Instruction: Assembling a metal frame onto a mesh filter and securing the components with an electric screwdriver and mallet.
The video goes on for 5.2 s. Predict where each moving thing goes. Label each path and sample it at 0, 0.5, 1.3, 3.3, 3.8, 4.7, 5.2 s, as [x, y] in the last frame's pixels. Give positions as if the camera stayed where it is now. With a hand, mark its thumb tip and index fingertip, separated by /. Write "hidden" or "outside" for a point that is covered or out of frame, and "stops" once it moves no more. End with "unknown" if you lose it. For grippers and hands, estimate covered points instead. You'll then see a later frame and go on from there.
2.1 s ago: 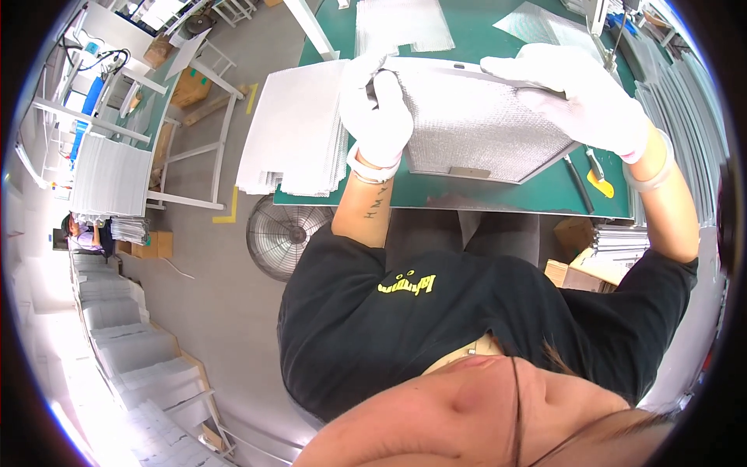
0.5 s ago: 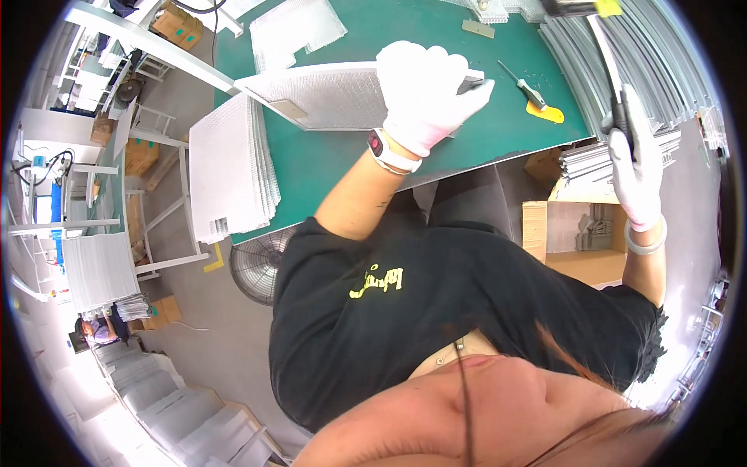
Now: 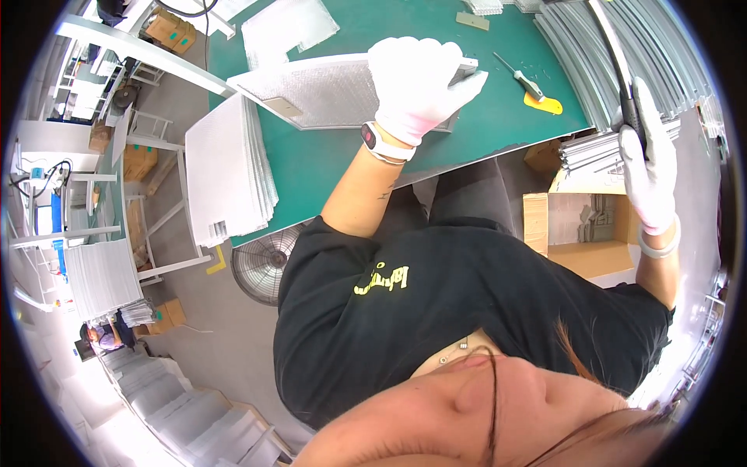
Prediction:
metal-framed mesh filter: [344, 93] [345, 91] [339, 95] [341, 88] [323, 99] [336, 98] [344, 97]
mallet with yellow and black head: [616, 53] [539, 86] [557, 64] [504, 99] stops
electric screwdriver with screw feeder: hidden hidden hidden [413, 3] [375, 7] [410, 89] [458, 21]
left hand: [478, 75]/[457, 64] [477, 75]/[460, 63] [468, 76]/[453, 60] [475, 70]/[474, 61] [473, 63]/[467, 61] [457, 88]/[448, 72] [465, 96]/[455, 86]
right hand: [620, 131]/[615, 87] [591, 136]/[580, 95] [603, 132]/[589, 85] unknown

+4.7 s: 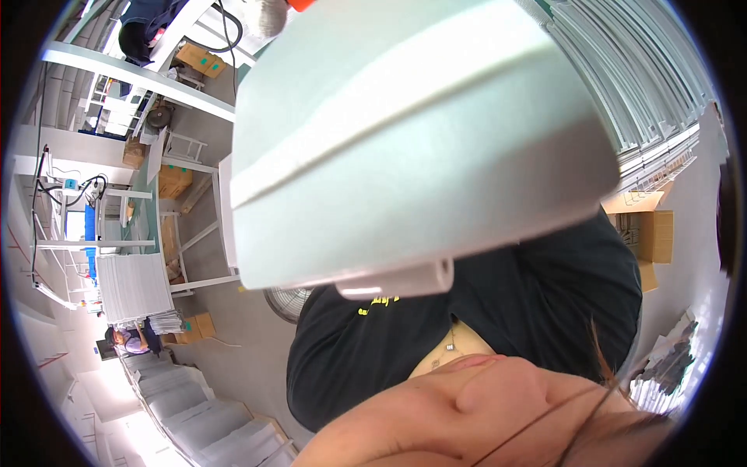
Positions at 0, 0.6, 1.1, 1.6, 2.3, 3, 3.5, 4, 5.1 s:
metal-framed mesh filter: [351, 140] [359, 140] [388, 189] [472, 228] [474, 236] [472, 235] [471, 234] [422, 194] [431, 184]
mallet with yellow and black head: [506, 138] [506, 138] [506, 138] [506, 138] [506, 138] [506, 138] [506, 138] [506, 138] [407, 109]
electric screwdriver with screw feeder: [409, 140] [435, 61] [391, 73] [411, 101] [391, 138] [437, 202] [419, 97] hidden outside
left hand: [464, 126]/[455, 111] [471, 135]/[460, 126] [408, 277]/[401, 272] [440, 202]/[430, 200] [441, 224]/[446, 207] [449, 232]/[450, 219] [441, 215]/[441, 199] [385, 141]/[375, 119] [405, 257]/[412, 250]
right hand: [324, 16]/[294, 23] outside outside outside [428, 41]/[380, 15] [413, 143]/[363, 136] outside unknown

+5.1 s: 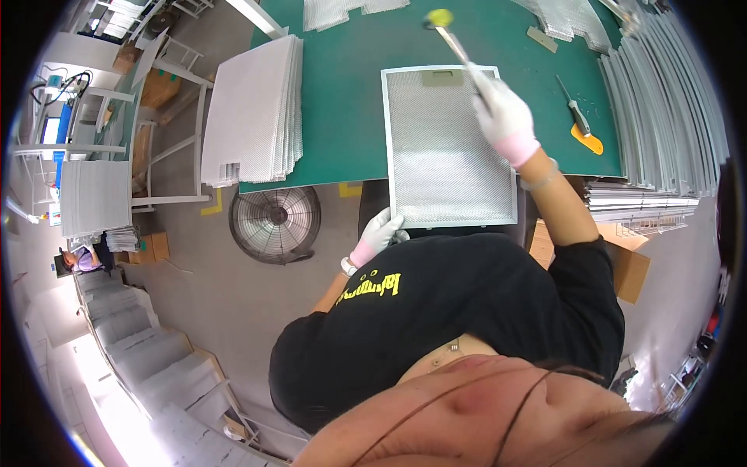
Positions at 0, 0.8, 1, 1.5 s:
metal-framed mesh filter: [448, 146] [433, 140] [497, 165] hidden
mallet with yellow and black head: [465, 61] [541, 103] [541, 89] hidden
left hand: [401, 214]/[409, 209] [367, 204]/[372, 193] [381, 183]/[390, 161] unknown
right hand: [479, 100]/[469, 66] [540, 130]/[551, 106] [575, 173]/[584, 146] unknown

